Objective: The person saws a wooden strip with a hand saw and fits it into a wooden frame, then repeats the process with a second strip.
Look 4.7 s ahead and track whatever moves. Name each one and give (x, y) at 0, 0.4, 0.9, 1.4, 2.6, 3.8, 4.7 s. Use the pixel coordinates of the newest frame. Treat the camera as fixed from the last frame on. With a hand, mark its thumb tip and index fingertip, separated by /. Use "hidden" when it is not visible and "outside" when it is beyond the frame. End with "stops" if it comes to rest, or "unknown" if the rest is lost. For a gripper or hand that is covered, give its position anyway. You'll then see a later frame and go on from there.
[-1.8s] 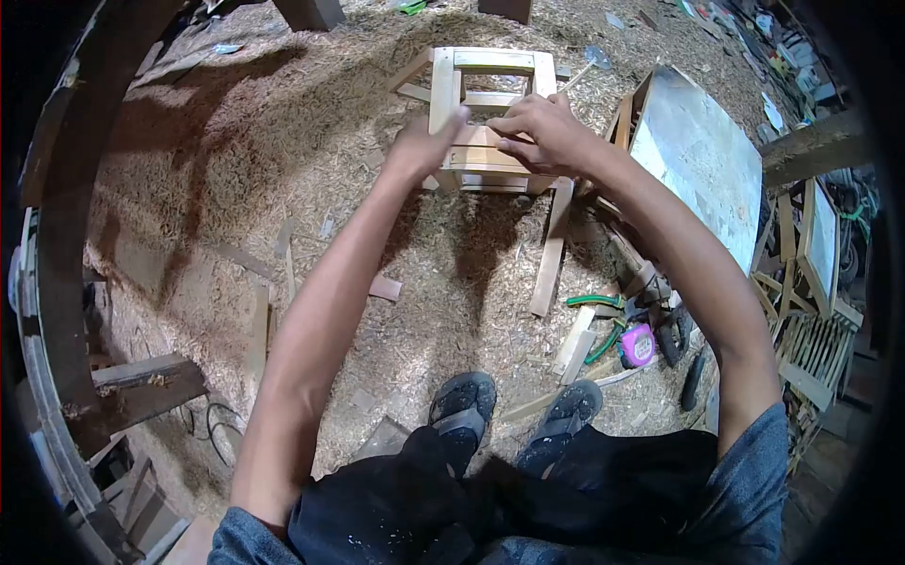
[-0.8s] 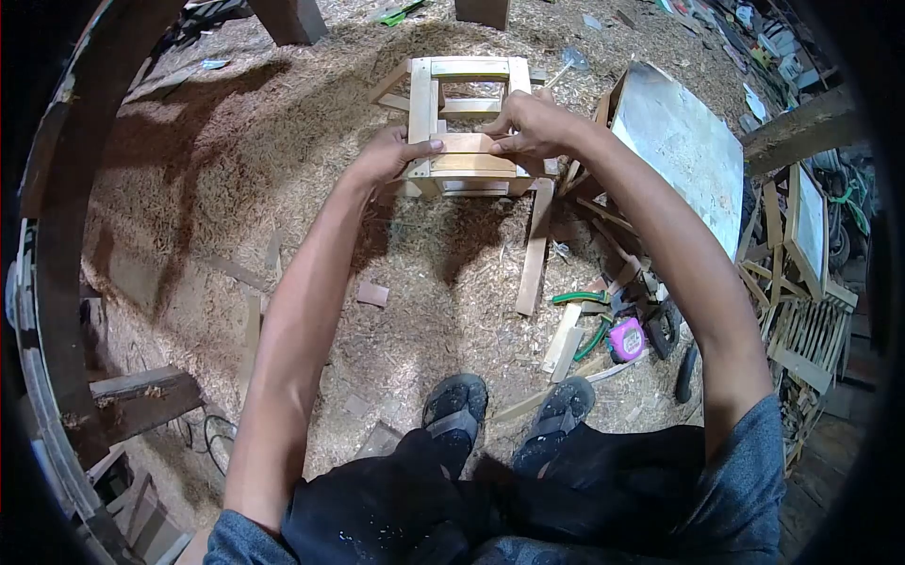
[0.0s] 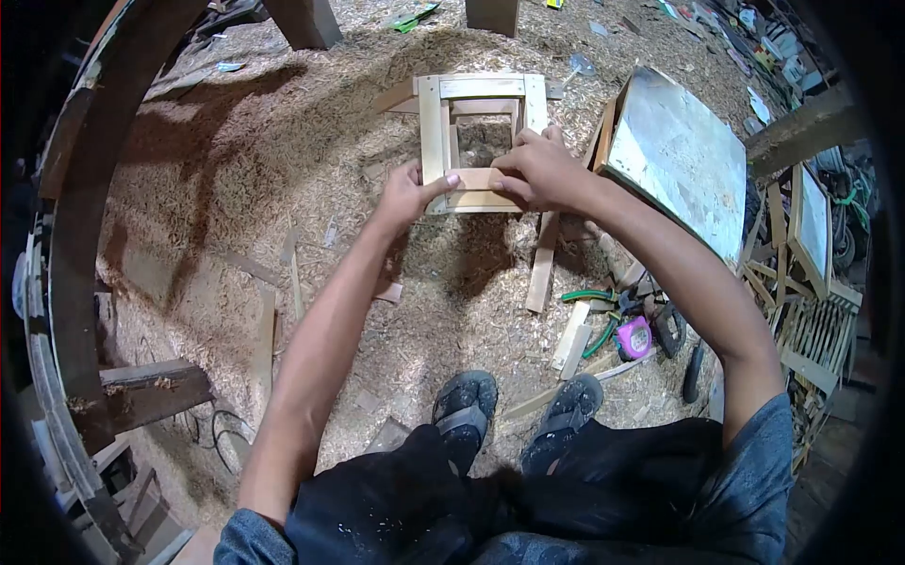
wooden box frame: (482, 143) (489, 181) (486, 176) (486, 181) (483, 141) (478, 118) (479, 118)
short wooden strip: (478, 179) (491, 229) (489, 223) (488, 241) (486, 176) (471, 141) (460, 145)
left hand: (456, 179)/(447, 171) (461, 235)/(455, 209) (459, 232)/(456, 203) (456, 249)/(449, 219) (453, 179)/(441, 166) (449, 139)/(441, 116) (421, 111)/(439, 134)
right hand: (500, 187)/(502, 179) (555, 200)/(578, 165) (517, 232)/(535, 191) (515, 247)/(537, 208) (516, 178)/(527, 167) (485, 191)/(484, 128) (462, 150)/(447, 142)

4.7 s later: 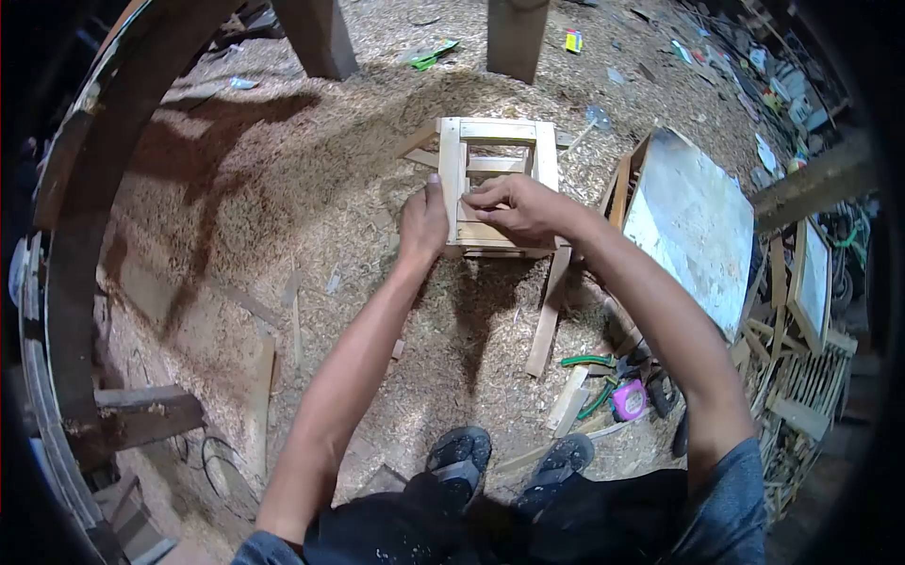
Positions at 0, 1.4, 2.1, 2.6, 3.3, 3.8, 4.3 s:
wooden box frame: (496, 184) (503, 187) (493, 194) (496, 193) (509, 193) (496, 202) (497, 197)
short wooden strip: (475, 212) (503, 209) (495, 212) (490, 211) (507, 212) (482, 219) (520, 218)
left hand: (437, 172)/(453, 194) (436, 180)/(445, 189) (431, 243)/(432, 222) (433, 248)/(438, 221) (450, 253)/(455, 226) (426, 252)/(434, 226) (492, 257)/(492, 195)
right hand: (477, 218)/(462, 207) (537, 248)/(529, 196) (533, 250)/(524, 198) (505, 258)/(504, 195) (526, 256)/(516, 200) (498, 261)/(493, 197) (550, 235)/(549, 202)

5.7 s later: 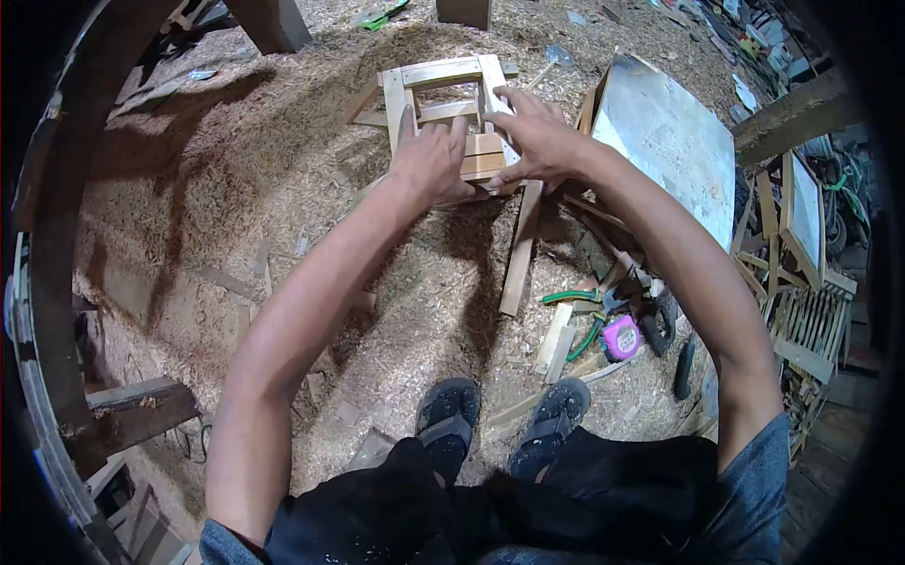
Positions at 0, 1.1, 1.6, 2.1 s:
short wooden strip: (482, 144) (463, 147) (443, 151) (445, 152)
left hand: (467, 191)/(450, 133) (452, 200)/(424, 116) (418, 201)/(413, 140) (427, 197)/(418, 147)
right hand: (494, 182)/(489, 121) (493, 193)/(484, 125) (480, 187)/(462, 131) (478, 191)/(468, 138)

